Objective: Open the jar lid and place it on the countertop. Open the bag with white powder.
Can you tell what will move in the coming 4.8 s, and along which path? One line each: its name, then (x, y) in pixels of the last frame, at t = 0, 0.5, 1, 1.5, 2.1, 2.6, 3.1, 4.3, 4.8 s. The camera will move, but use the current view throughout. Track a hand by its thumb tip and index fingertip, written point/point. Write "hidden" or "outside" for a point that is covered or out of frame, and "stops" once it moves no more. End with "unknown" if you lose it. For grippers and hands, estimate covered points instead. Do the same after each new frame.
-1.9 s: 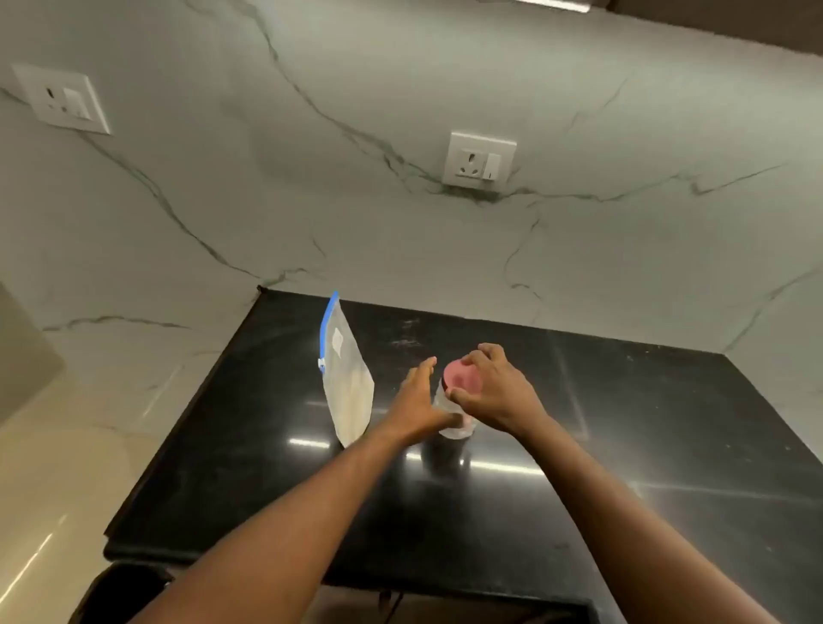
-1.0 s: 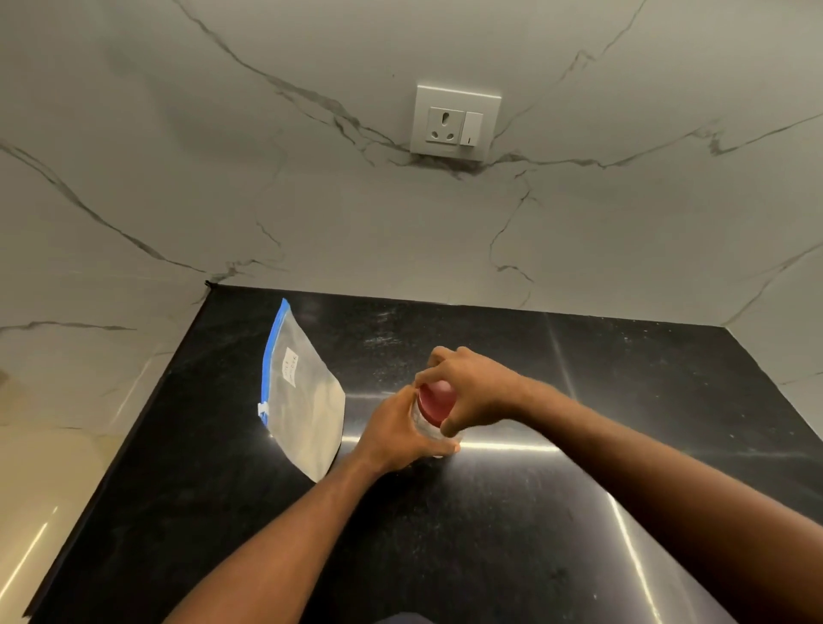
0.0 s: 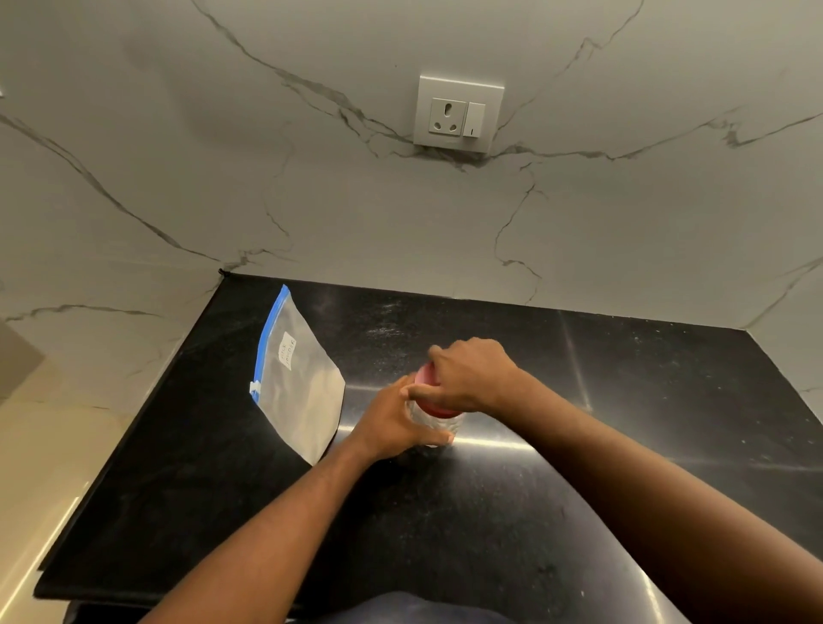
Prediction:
red jar lid: (435, 390) (430, 386) (451, 398) (478, 349) (500, 403) hidden hidden (498, 405) (498, 405)
clear plastic bag with blue zipper: (298, 378) (298, 378) (298, 378) (298, 378) (298, 378) (298, 378) (301, 405) (300, 384) (303, 394)
left hand: (459, 436)/(446, 380) (461, 436)/(446, 376) (463, 441)/(453, 377) (461, 440)/(442, 381) (472, 441)/(434, 376) (382, 384)/(376, 374) (272, 413)/(260, 409) (265, 395)/(254, 381) (265, 347)/(273, 342)
right hand: (404, 391)/(436, 362) (402, 387)/(438, 364) (462, 427)/(419, 387) (463, 384)/(455, 331) (478, 429)/(505, 392) (413, 349)/(430, 314) (271, 384)/(223, 377) (301, 293)/(297, 274) (274, 334)/(277, 342)

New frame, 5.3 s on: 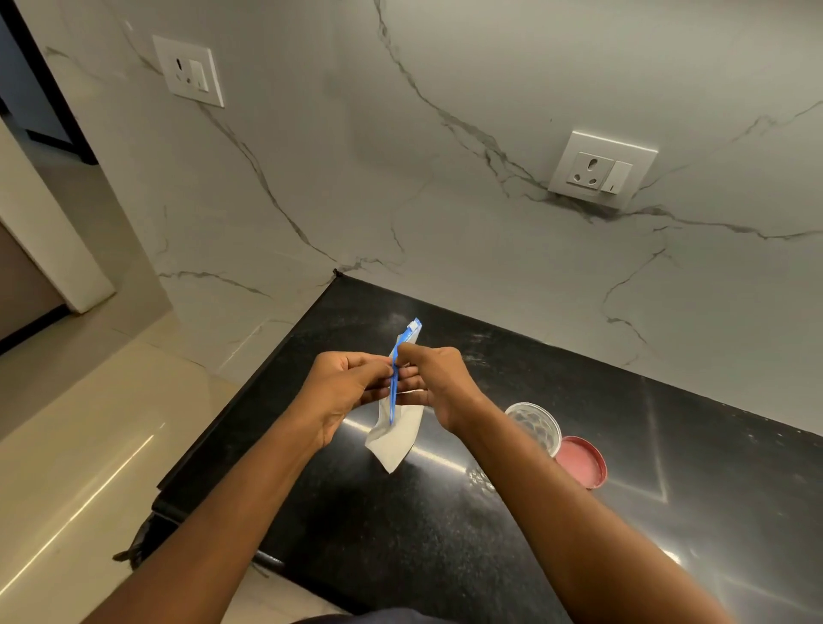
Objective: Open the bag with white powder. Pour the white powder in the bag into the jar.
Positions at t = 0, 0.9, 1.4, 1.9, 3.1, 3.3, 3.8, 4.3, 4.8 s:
clear plastic bag with blue zipper: (397, 405) (394, 402) (441, 344) (563, 354) (656, 418) (648, 417) (648, 416) (639, 422) (647, 423)
left hand: (392, 366)/(397, 365) (435, 326)/(405, 340) (481, 289)/(465, 310) (622, 279)/(597, 306) (579, 357)/(581, 371) (570, 361)/(570, 374) (622, 374)/(593, 329) (674, 382)/(679, 380) (672, 385)/(679, 383)
right hand: (396, 351)/(391, 364) (418, 350)/(407, 366) (497, 349)/(487, 346) (605, 383)/(600, 386) (766, 402)/(799, 410) (742, 406)/(772, 394) (742, 403)/(760, 385) (728, 412)/(748, 381) (706, 437)/(701, 411)

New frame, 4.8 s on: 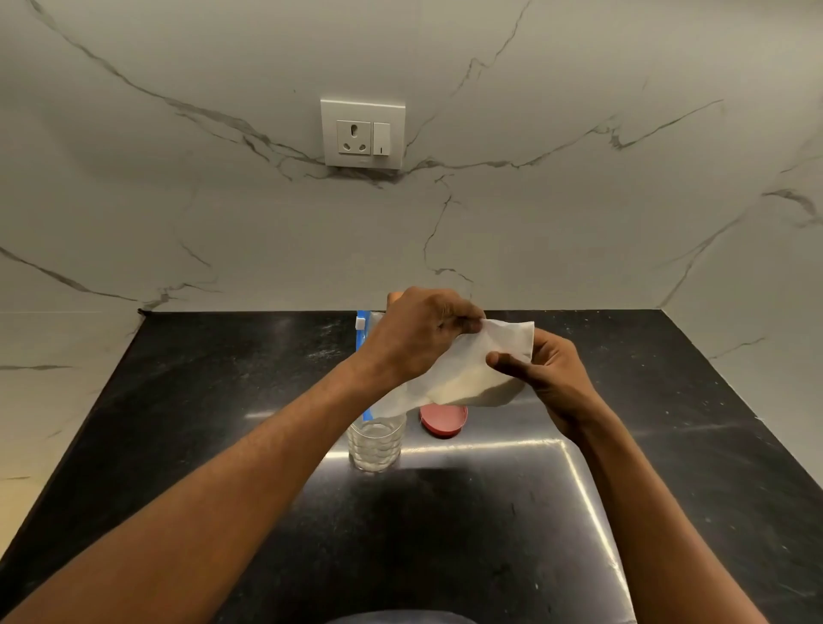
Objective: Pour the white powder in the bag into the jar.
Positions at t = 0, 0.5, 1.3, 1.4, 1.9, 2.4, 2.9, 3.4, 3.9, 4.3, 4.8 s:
clear plastic bag with blue zipper: (453, 364) (443, 369) (442, 353) (444, 348) (435, 355) (424, 358) (422, 359) (422, 363) stops
left hand: (467, 321)/(473, 317) (457, 326)/(464, 321) (373, 350)/(350, 327) (375, 354)/(361, 340) (364, 368)/(364, 364) (356, 381)/(352, 361) (362, 398)/(360, 362) (364, 404)/(358, 350) (359, 400)/(359, 356) (352, 386)/(355, 364) (352, 385)/(356, 364)
right hand: (499, 357)/(497, 334) (487, 353)/(486, 338) (493, 347)/(500, 341) (499, 341)/(499, 332) (493, 324)/(485, 319) (465, 322)/(483, 340) (463, 319)/(478, 334) (464, 326)/(487, 340) (454, 327)/(474, 344) (445, 331)/(470, 353) (441, 325)/(472, 351)

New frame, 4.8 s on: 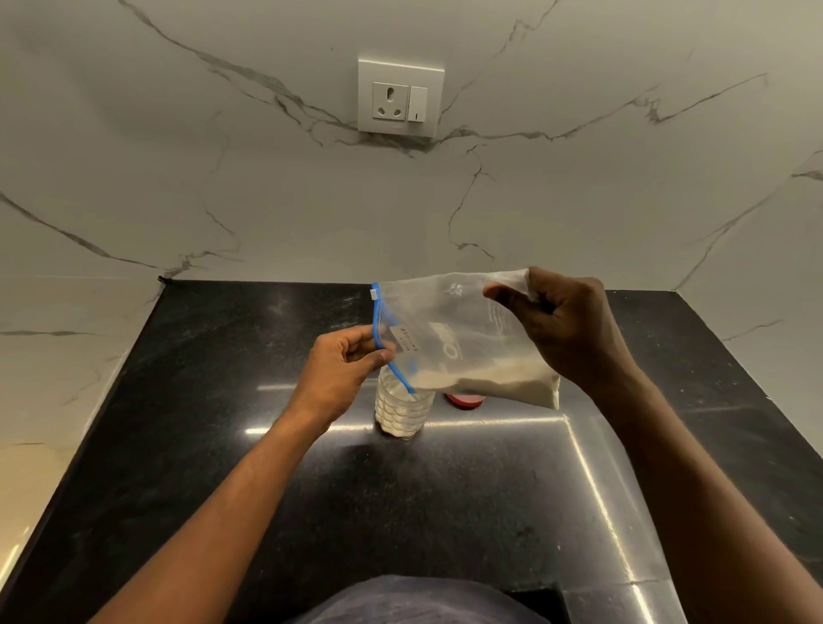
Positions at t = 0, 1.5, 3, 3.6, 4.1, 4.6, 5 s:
right hand: (493, 291)/(522, 317) (488, 295)/(528, 317) (492, 283)/(535, 306) (487, 290)/(532, 308) (479, 286)/(521, 300) (475, 293)/(512, 307) (463, 291)/(516, 301)

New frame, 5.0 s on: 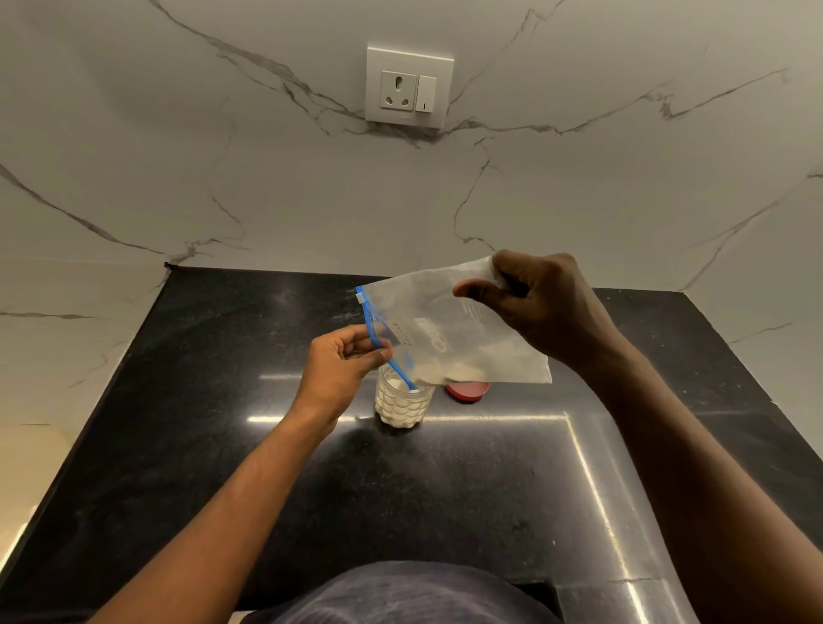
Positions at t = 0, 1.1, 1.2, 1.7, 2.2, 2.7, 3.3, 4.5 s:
clear plastic bag with blue zipper: (451, 325) (447, 316) (447, 318) (443, 318) (434, 319) (441, 337) (434, 326) (420, 318)
left hand: (386, 351)/(387, 330) (385, 358)/(386, 338) (384, 359)/(384, 339) (385, 358)/(384, 337) (384, 359)/(385, 340) (381, 359)/(380, 339) (380, 364)/(382, 351) (376, 362)/(375, 346)
right hand: (465, 282)/(517, 294) (500, 326)/(501, 316) (501, 315)/(496, 304) (491, 300)/(491, 276) (471, 269)/(456, 259) (477, 344)/(479, 312) (463, 319)/(475, 286) (494, 302)/(492, 296)

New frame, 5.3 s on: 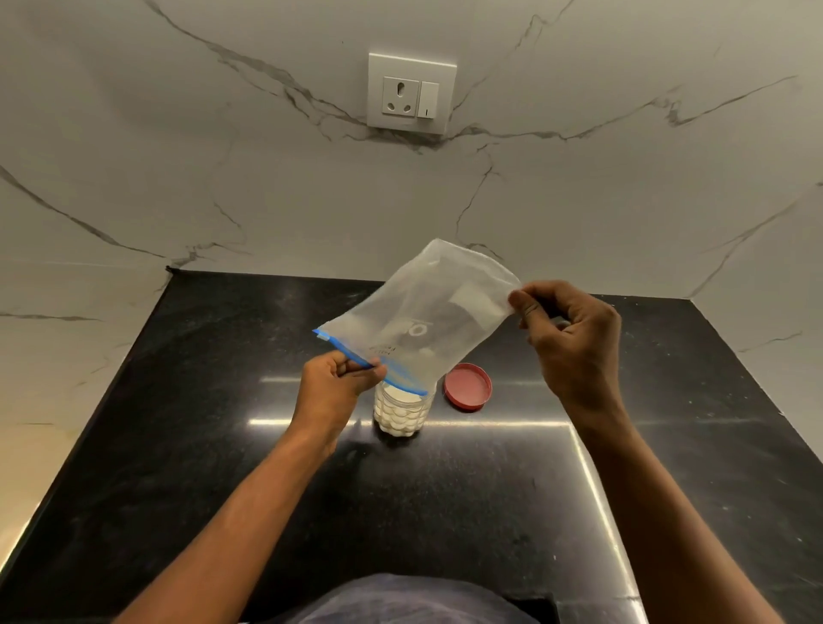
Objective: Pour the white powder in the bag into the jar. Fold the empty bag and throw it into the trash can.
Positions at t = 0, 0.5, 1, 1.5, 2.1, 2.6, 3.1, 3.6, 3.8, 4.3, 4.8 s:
clear plastic bag with blue zipper: (422, 319) (427, 316) (433, 313) (455, 291) (456, 321) (477, 334) (506, 322) (448, 335) (436, 351) (440, 353) (457, 362)
left hand: (381, 371)/(379, 357) (385, 370)/(383, 348) (385, 360)/(383, 331) (392, 261)/(401, 266) (441, 272)/(449, 254) (504, 255)/(510, 246) (432, 267)/(440, 261) (417, 300)/(430, 293) (402, 345)/(409, 311) (423, 410)/(402, 338) (411, 355)/(424, 353)
right hand: (512, 299)/(511, 296) (519, 306)/(517, 297) (518, 326)/(517, 324) (519, 356)/(529, 341) (513, 265)/(516, 247) (526, 253)/(513, 250) (583, 242)/(575, 250) (486, 317)/(476, 293) (489, 347)/(482, 314) (495, 372)/(482, 361) (469, 339)/(460, 323)

